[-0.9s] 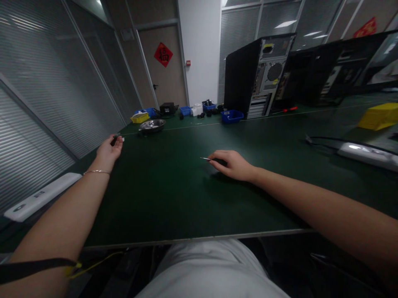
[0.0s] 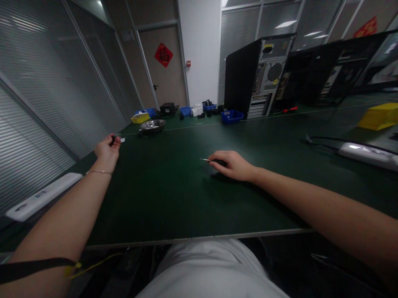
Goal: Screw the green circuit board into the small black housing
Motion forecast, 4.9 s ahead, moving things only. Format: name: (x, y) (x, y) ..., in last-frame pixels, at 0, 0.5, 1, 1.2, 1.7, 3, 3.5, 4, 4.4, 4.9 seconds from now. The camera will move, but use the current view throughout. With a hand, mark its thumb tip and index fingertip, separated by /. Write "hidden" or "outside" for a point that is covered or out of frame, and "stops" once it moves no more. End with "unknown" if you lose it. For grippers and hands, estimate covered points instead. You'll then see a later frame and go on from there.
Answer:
small black housing with green circuit board: (113, 140) (119, 139) (124, 139) (129, 138) (134, 138) (202, 169) (203, 165) (203, 163) stops
left hand: (110, 131)/(114, 131) (115, 134)/(119, 133) (118, 138)/(122, 134) (124, 137)/(128, 133) (132, 138)/(134, 133) (203, 165)/(201, 161) (205, 167)/(202, 159) stops
right hand: (212, 165)/(207, 163) (212, 166)/(207, 165) (212, 166)/(207, 165) (212, 166)/(207, 165) (212, 167)/(206, 165) (206, 174)/(203, 165) (208, 173)/(204, 164) stops

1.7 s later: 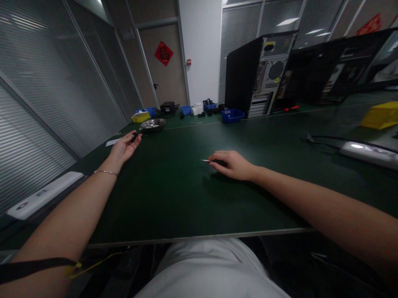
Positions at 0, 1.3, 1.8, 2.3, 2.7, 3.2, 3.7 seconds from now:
small black housing with green circuit board: (134, 137) (202, 168) (204, 165) stops
left hand: (132, 137)/(134, 132) (204, 164)/(201, 160) (206, 166)/(202, 158) stops
right hand: (212, 166)/(207, 164) (206, 173)/(203, 164) (209, 172)/(205, 163) (209, 171)/(205, 162) stops

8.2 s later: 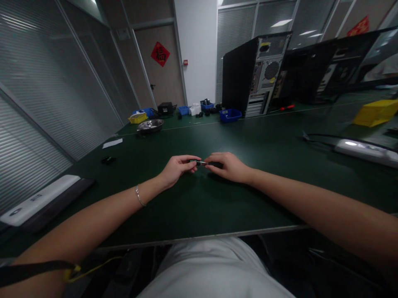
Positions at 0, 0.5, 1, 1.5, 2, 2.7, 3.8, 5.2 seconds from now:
left hand: (198, 165)/(201, 159) (197, 166)/(201, 160) (197, 162)/(200, 156) (195, 163)/(193, 156) (195, 158)/(202, 157) (198, 162)/(203, 159) (190, 153)/(201, 156) unknown

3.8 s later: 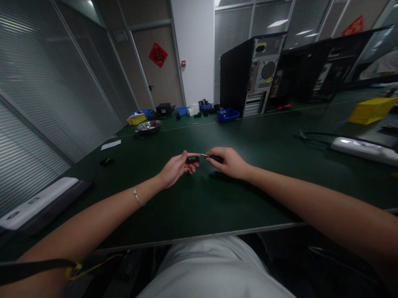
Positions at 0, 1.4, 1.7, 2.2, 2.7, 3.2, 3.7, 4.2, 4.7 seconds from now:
small screwdriver: (213, 157) (213, 158) (213, 158) (211, 157) (214, 157) (233, 146) (231, 151) stops
small black housing with green circuit board: (193, 159) hidden (109, 140) (169, 144) (202, 159) (219, 148) (216, 152) stops
right hand: (208, 161)/(204, 159) (209, 162)/(204, 161) (209, 162)/(205, 160) (208, 161)/(202, 156) (208, 159)/(203, 156) (231, 150)/(227, 141) (230, 156)/(223, 144) (231, 157)/(221, 148) (230, 155)/(221, 149)

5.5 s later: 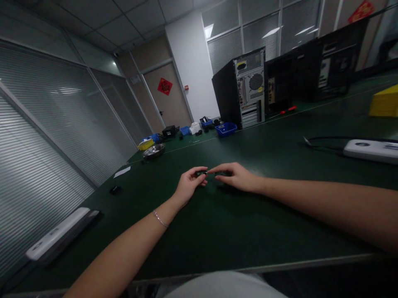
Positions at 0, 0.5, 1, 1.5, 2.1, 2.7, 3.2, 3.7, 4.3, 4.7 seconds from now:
left hand: (207, 177)/(208, 169) (205, 178)/(208, 172) (205, 180)/(209, 173) (206, 179)/(210, 172) (203, 174)/(201, 167) (201, 168)/(204, 168) (204, 172)/(206, 167) (203, 172)/(206, 168) (203, 174)/(207, 170) (197, 168)/(205, 168)

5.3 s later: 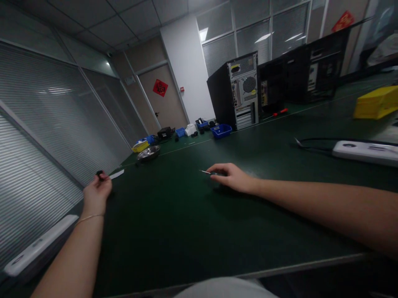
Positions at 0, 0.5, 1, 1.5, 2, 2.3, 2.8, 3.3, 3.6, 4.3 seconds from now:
small screwdriver: (216, 174) (214, 174) (214, 175) (213, 175) (210, 177) (211, 179) stops
small black housing with green circuit board: (100, 175) (86, 183) (131, 177) (182, 170) (191, 177) (194, 180) stops
left hand: (97, 169)/(102, 167) (81, 179)/(86, 177) (140, 167)/(141, 164) (182, 175)/(184, 170) (190, 179)/(195, 173) (192, 181)/(198, 174) (193, 182)/(198, 173) (193, 181)/(199, 173) (194, 183)/(199, 175) (194, 182)/(195, 176)
right hand: (212, 177)/(206, 175) (211, 178)/(206, 175) (211, 178)/(205, 176) (210, 178)/(204, 176) (209, 181)/(202, 178) (209, 182)/(201, 179) (209, 183)/(200, 181) (208, 183)/(200, 181) (210, 185)/(201, 182) (209, 184)/(203, 181)

